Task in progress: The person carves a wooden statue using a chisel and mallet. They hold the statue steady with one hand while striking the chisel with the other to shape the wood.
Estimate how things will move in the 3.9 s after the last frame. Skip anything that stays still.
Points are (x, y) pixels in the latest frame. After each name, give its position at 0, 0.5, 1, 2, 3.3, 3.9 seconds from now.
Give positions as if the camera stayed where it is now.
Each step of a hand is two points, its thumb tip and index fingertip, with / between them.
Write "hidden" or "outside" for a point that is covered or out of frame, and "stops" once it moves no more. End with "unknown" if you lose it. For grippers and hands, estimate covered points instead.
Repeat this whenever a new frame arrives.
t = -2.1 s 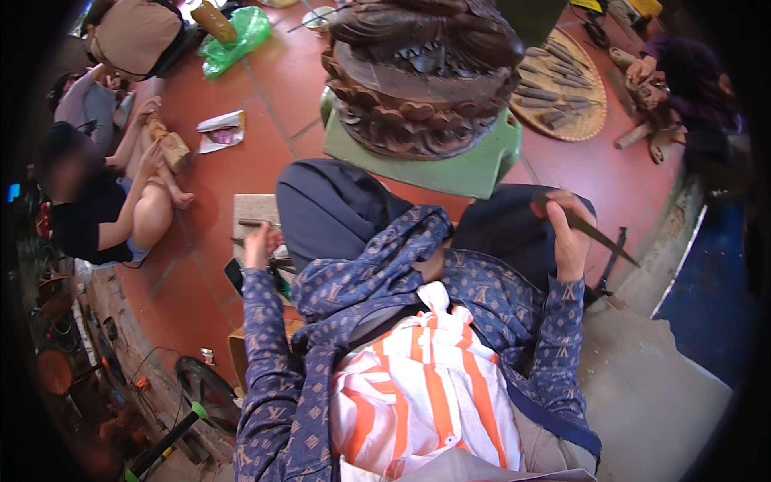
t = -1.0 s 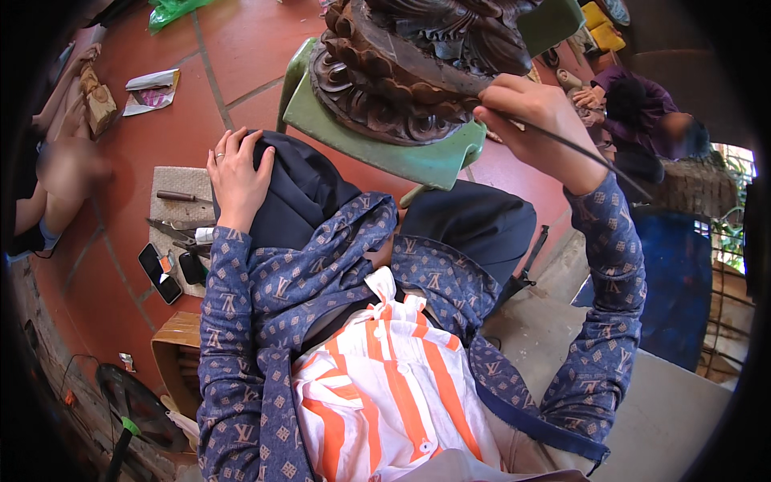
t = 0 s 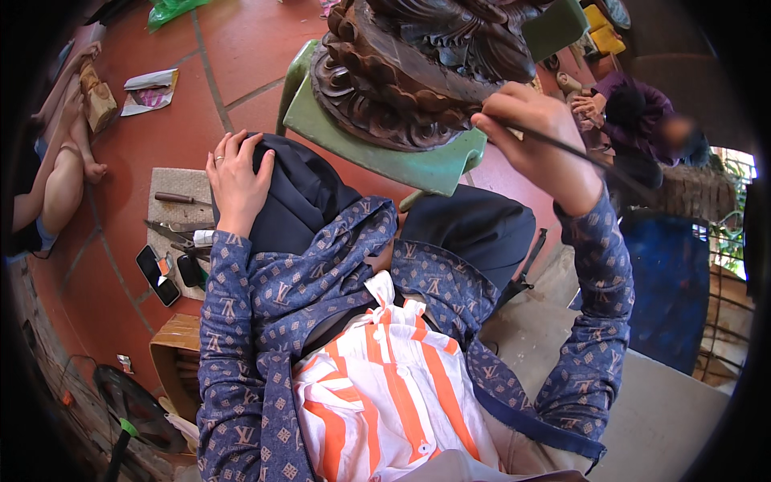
long flat metal carving blade: (564, 147) (576, 125) (557, 154) (563, 152) (575, 155) (524, 235)
right hand: (483, 117)/(494, 114) (500, 115)/(507, 113) (482, 123)/(494, 122) (486, 125)/(497, 122) (519, 124)/(511, 118) (486, 184)/(487, 182)

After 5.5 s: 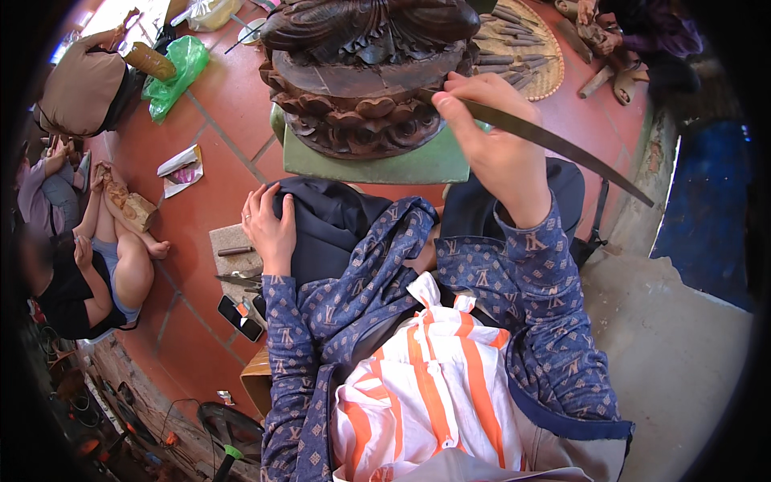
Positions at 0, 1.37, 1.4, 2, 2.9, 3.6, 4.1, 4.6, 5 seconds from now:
long flat metal carving blade: (549, 141) (557, 123) (557, 119) (549, 131) (555, 159) (551, 118) (545, 120) (565, 105) (567, 138)
right hand: (442, 93)/(450, 95) (446, 89)/(453, 91) (450, 88)/(455, 92) (446, 95)/(452, 92) (477, 119)/(479, 114) (451, 97)/(456, 95) (443, 92)/(453, 93) (452, 86)/(459, 92) (494, 107)/(484, 102)

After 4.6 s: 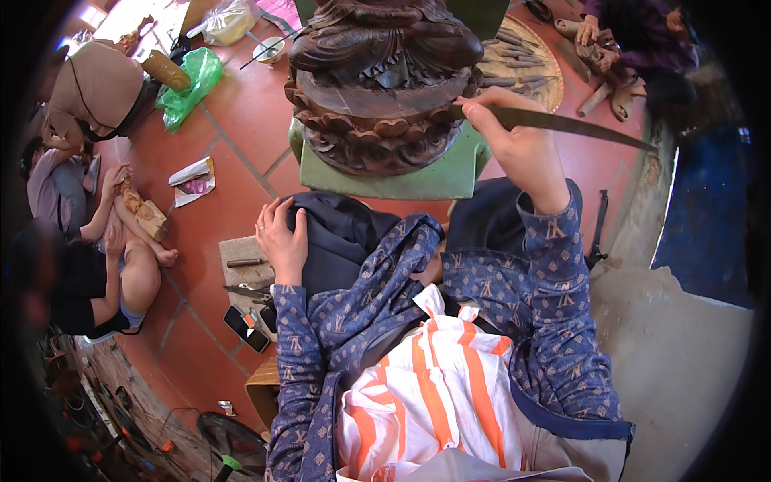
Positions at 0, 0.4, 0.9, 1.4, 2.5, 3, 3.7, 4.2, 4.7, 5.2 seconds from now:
long flat metal carving blade: (560, 124) (563, 155) (535, 190) (526, 167) (520, 153) (532, 147) (521, 144) (535, 134) (529, 145) (567, 135)
right hand: (459, 108)/(466, 114) (496, 128)/(488, 123) (470, 154)/(476, 142) (453, 138)/(460, 132) (455, 133)/(458, 121) (454, 133)/(458, 121) (455, 132)/(463, 123) (455, 127)/(463, 119) (454, 129)/(459, 122) (495, 114)/(493, 111)

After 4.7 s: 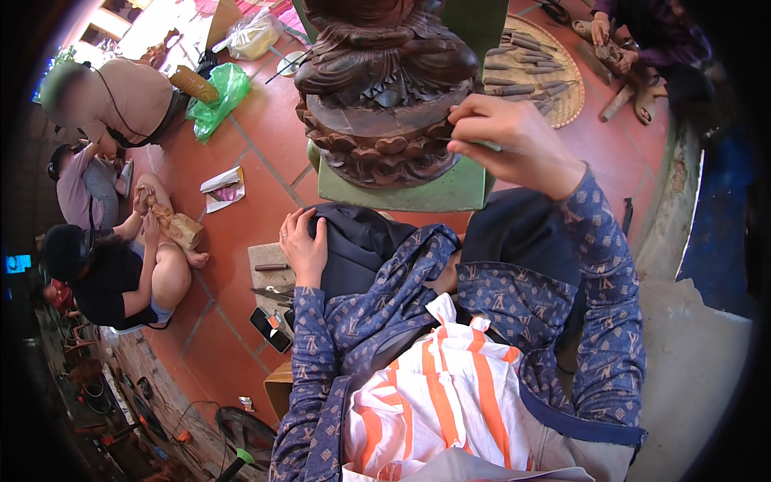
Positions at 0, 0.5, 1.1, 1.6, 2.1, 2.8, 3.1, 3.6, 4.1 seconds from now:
long flat metal carving blade: (532, 154) (573, 142) (536, 235) (518, 241) (500, 187) (487, 204) (474, 218) stops
left hand: (321, 219)/(311, 210) (316, 220)/(308, 212) (384, 240)/(372, 218) (397, 233)/(382, 220) (423, 133)/(412, 111) (431, 138)/(419, 106) (428, 142)/(418, 107) (421, 143)/(413, 107) (421, 144)/(414, 106)
right hand: (457, 142)/(462, 134) (496, 125)/(495, 121) (477, 236)/(486, 233) (485, 216)/(480, 199) (466, 147)/(466, 129) (458, 165)/(463, 143) (451, 172)/(459, 146) stops

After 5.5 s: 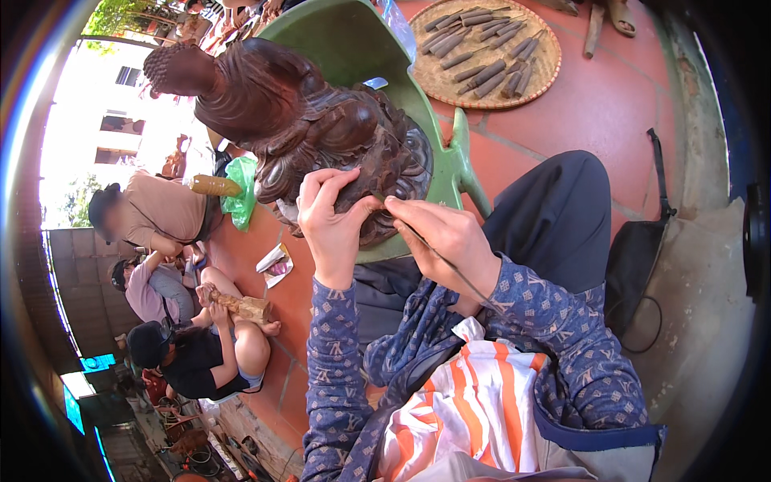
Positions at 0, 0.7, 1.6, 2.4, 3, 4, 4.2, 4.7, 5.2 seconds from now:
long flat metal carving blade: (441, 258) (446, 245) (434, 248) (451, 222) (446, 223) (554, 136) (508, 110) (453, 100) (496, 198)
dark wooden Buddha statue: (311, 123) (311, 123) (311, 123) (311, 123) (311, 123) (311, 123) (311, 123) (320, 142) (331, 155)
left hand: (381, 200)/(354, 174) (381, 201)/(355, 173) (383, 202)/(355, 174) (392, 194)/(363, 170) (389, 189)/(364, 168) (307, 246)/(280, 234) (311, 236)/(305, 221) (316, 198)/(303, 196) (285, 167)/(298, 157)
right hand: (401, 223)/(391, 200) (403, 216)/(395, 194) (402, 222)/(393, 200) (399, 200)/(396, 185) (397, 193)/(392, 181) (509, 116)/(481, 109) (463, 81)/(441, 82) (412, 76)/(403, 84) (460, 151)/(439, 141)

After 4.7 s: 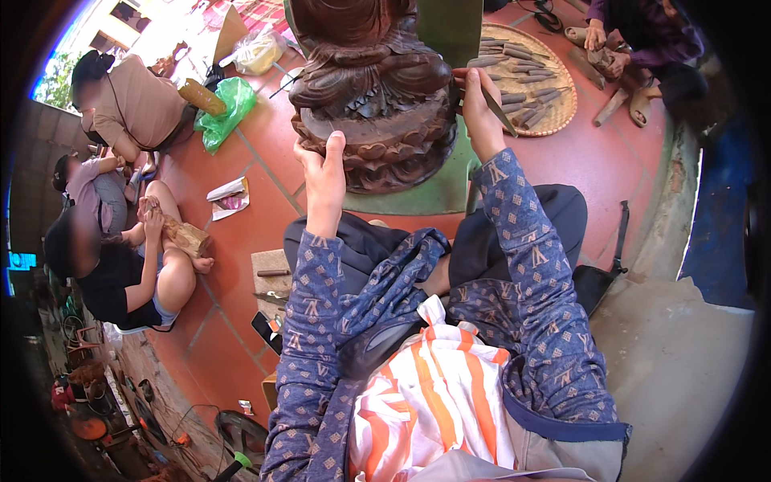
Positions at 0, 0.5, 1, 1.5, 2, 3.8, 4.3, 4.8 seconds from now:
long flat metal carving blade: (490, 102) (509, 190) (443, 126) (419, 137) (382, 90) (392, 97) (351, 93) (366, 107)
dark wooden Buddha statue: (371, 78) (375, 94) (363, 79) stops
left hand: (332, 130)/(310, 129) (306, 93)/(319, 90) (296, 171)/(294, 168) (329, 164)/(334, 163) (329, 163)/(338, 161) unknown
right hand: (469, 67)/(453, 70) (498, 139)/(475, 127) (397, 142)/(383, 124) (377, 141)/(372, 135) (371, 131)/(369, 119) (372, 139)/(370, 129) (359, 132)/(357, 123) (369, 137)/(370, 124)

